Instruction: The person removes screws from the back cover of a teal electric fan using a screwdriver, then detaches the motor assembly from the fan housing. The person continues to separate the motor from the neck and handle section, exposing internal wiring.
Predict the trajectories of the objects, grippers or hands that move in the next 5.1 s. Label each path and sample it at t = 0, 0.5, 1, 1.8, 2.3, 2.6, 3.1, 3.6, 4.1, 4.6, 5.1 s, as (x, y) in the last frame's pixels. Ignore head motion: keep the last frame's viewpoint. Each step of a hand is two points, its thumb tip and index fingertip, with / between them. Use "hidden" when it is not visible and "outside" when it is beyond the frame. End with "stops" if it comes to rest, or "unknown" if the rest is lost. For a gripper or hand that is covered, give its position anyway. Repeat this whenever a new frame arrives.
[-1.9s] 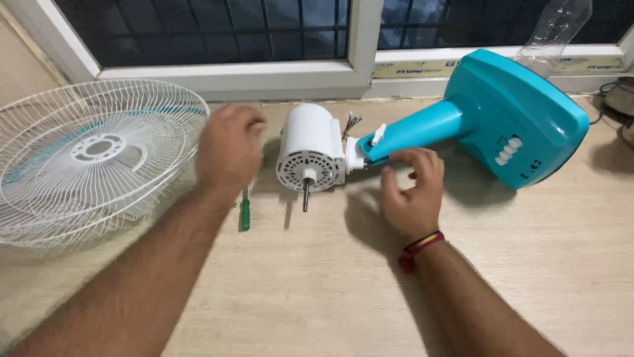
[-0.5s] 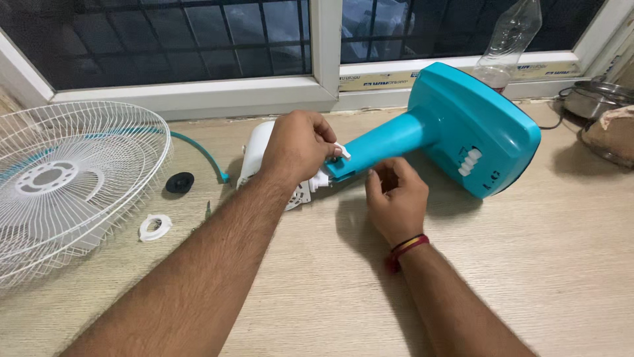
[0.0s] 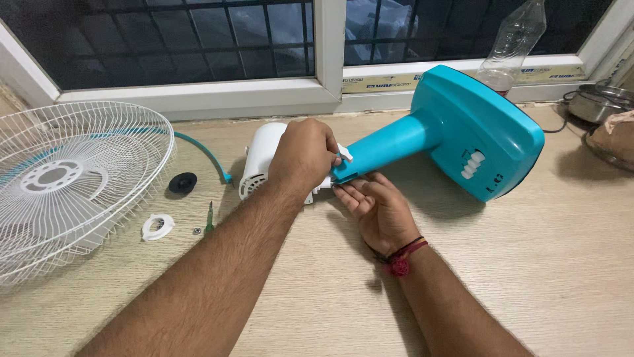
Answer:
teal fan base with neck: (456, 132) (454, 133) (454, 132) (452, 132) (451, 132) (448, 134) (456, 140) (455, 139) (445, 141) stops
left hand: (336, 158)/(334, 156) (338, 153)/(338, 149) (338, 160)/(334, 148) (335, 168)/(325, 158) (333, 170)/(330, 164) (329, 166)/(329, 162) (323, 164)/(326, 158) (320, 156)/(331, 133) (248, 148)/(250, 141) (195, 227)/(201, 221) (188, 219)/(189, 216)
right hand: (362, 182)/(352, 164) (358, 175)/(352, 175) (356, 175)/(348, 173) (353, 178)/(348, 170) (349, 180)/(348, 168) (339, 177)/(336, 168) (338, 180)/(337, 168) (341, 190)/(358, 201) (319, 200)/(320, 202) (333, 190)/(332, 196) (346, 182)/(344, 187)

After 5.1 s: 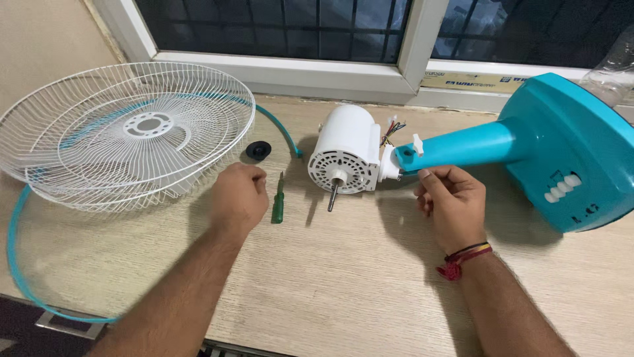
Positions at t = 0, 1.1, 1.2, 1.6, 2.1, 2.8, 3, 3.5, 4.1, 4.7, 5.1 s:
teal fan base with neck: (545, 147) (561, 149) stops
left hand: (264, 181)/(264, 178) (412, 152)/(413, 140) (410, 151)/(413, 140) (410, 143)/(416, 140) (404, 146)/(401, 139) (407, 144)/(404, 143) (414, 143)/(413, 142) (422, 141)/(397, 148) (406, 154)/(406, 140) (406, 146)/(405, 136) (407, 147)/(419, 139)
right hand: (423, 172)/(419, 177) (435, 168)/(438, 140) (427, 166)/(431, 133) (427, 166)/(417, 152) (425, 169)/(424, 147) (427, 171)/(427, 140) (426, 173)/(426, 136) (432, 174)/(446, 125) stops

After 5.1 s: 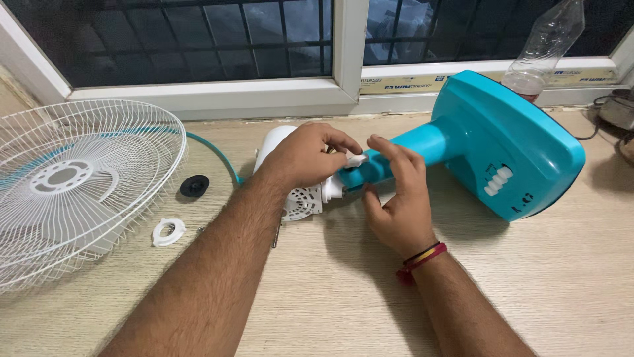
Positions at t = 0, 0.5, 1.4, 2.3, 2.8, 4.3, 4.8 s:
teal fan base with neck: (484, 144) (485, 145) (483, 143) (482, 143) (484, 143) (484, 145) (481, 126)
left hand: (345, 163)/(356, 153) (349, 152)/(347, 152) (349, 168)/(349, 157) (344, 160)/(342, 153) (342, 162)/(349, 150) (335, 157)/(351, 138) (315, 167)/(329, 147)
right hand: (370, 191)/(371, 141) (370, 191)/(365, 146) (368, 191)/(365, 145) (367, 186)/(358, 160) (366, 187)/(359, 156) (359, 170)/(349, 157) (371, 180)/(337, 160)

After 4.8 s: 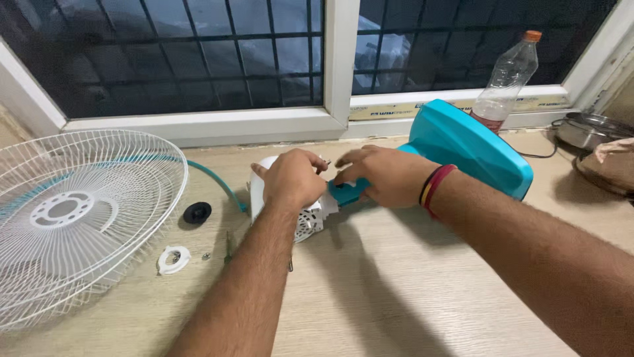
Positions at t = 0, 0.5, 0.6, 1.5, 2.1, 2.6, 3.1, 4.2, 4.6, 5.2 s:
white wing knob: (352, 186) (353, 189) (349, 188) (350, 190) (356, 193) (350, 188) (354, 199) (358, 193) stops
left hand: (313, 187)/(324, 168) (314, 193)/(330, 168) (314, 192)/(330, 169) (313, 194)/(339, 179) (325, 199)/(343, 184) (325, 203)/(339, 190) (325, 200)/(339, 194) (317, 201)/(340, 190) (320, 201)/(340, 189) (326, 198)/(339, 191)
right hand: (365, 197)/(333, 180) (368, 180)/(342, 187) (355, 185)/(342, 189) (348, 182)/(349, 182) (368, 213)/(341, 185) (354, 204)/(353, 183) (380, 209)/(338, 185) (395, 195)/(337, 165) (388, 197)/(336, 162) (396, 203)/(341, 168)

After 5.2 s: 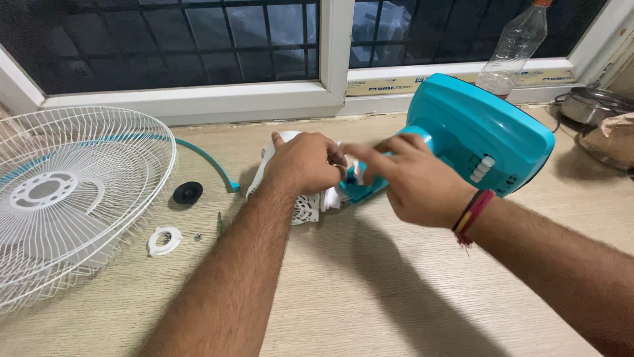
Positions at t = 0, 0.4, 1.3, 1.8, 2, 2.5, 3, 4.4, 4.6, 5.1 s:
teal fan base with neck: (464, 135) (464, 135) (464, 135) (464, 135) (464, 135) (464, 135) (464, 135) (475, 140) (483, 143) (484, 125)
white wing knob: (358, 174) (357, 171) (350, 178) (360, 173) (354, 177) (354, 180) (349, 156) (357, 168) (359, 172) (358, 175)
left hand: (325, 179)/(338, 172) (330, 177)/(342, 164) (338, 189)/(342, 169) (356, 216)/(341, 176) (357, 214)/(339, 177) (358, 210)/(332, 183) (357, 209)/(337, 176) (365, 183)/(356, 166) (365, 177)/(358, 169) (362, 184)/(357, 175)
right hand: (398, 184)/(340, 146) (396, 183)/(342, 140) (360, 176)/(358, 176) (356, 158)/(365, 163) (357, 178)/(352, 171) (353, 168)/(355, 176) (352, 168)/(342, 153) (387, 178)/(376, 179) (382, 176)/(368, 171) (392, 168)/(361, 168)

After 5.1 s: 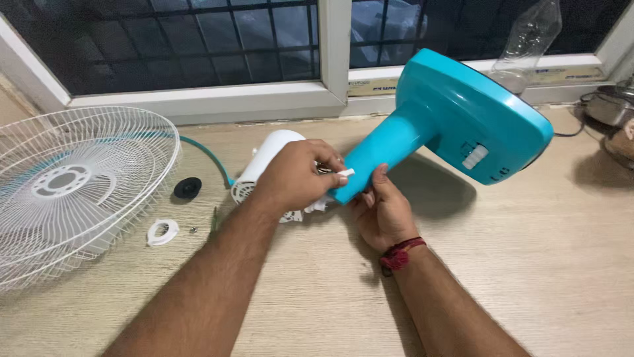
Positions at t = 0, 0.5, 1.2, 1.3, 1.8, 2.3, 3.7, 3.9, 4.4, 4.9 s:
teal fan base with neck: (451, 121) (456, 140) (448, 142) (447, 143) (442, 139) (440, 140) (435, 140) (439, 136) (435, 135) (433, 121)
left hand: (346, 181)/(342, 173) (336, 184)/(341, 174) (344, 209)/(333, 212) (328, 194)/(330, 197) (328, 175)/(323, 175) (331, 177)/(326, 174) (309, 176)/(322, 172) (308, 177)/(321, 175) (313, 176)/(323, 172) (319, 176)/(323, 173)
right hand: (382, 167)/(352, 166) (360, 176)/(350, 174) (360, 171)/(350, 175) (359, 174)/(351, 177) (368, 179)/(375, 194) (328, 166)/(330, 160) (324, 172)/(334, 172) (336, 158)/(346, 167) (326, 164)/(333, 165) (338, 171)/(333, 167)

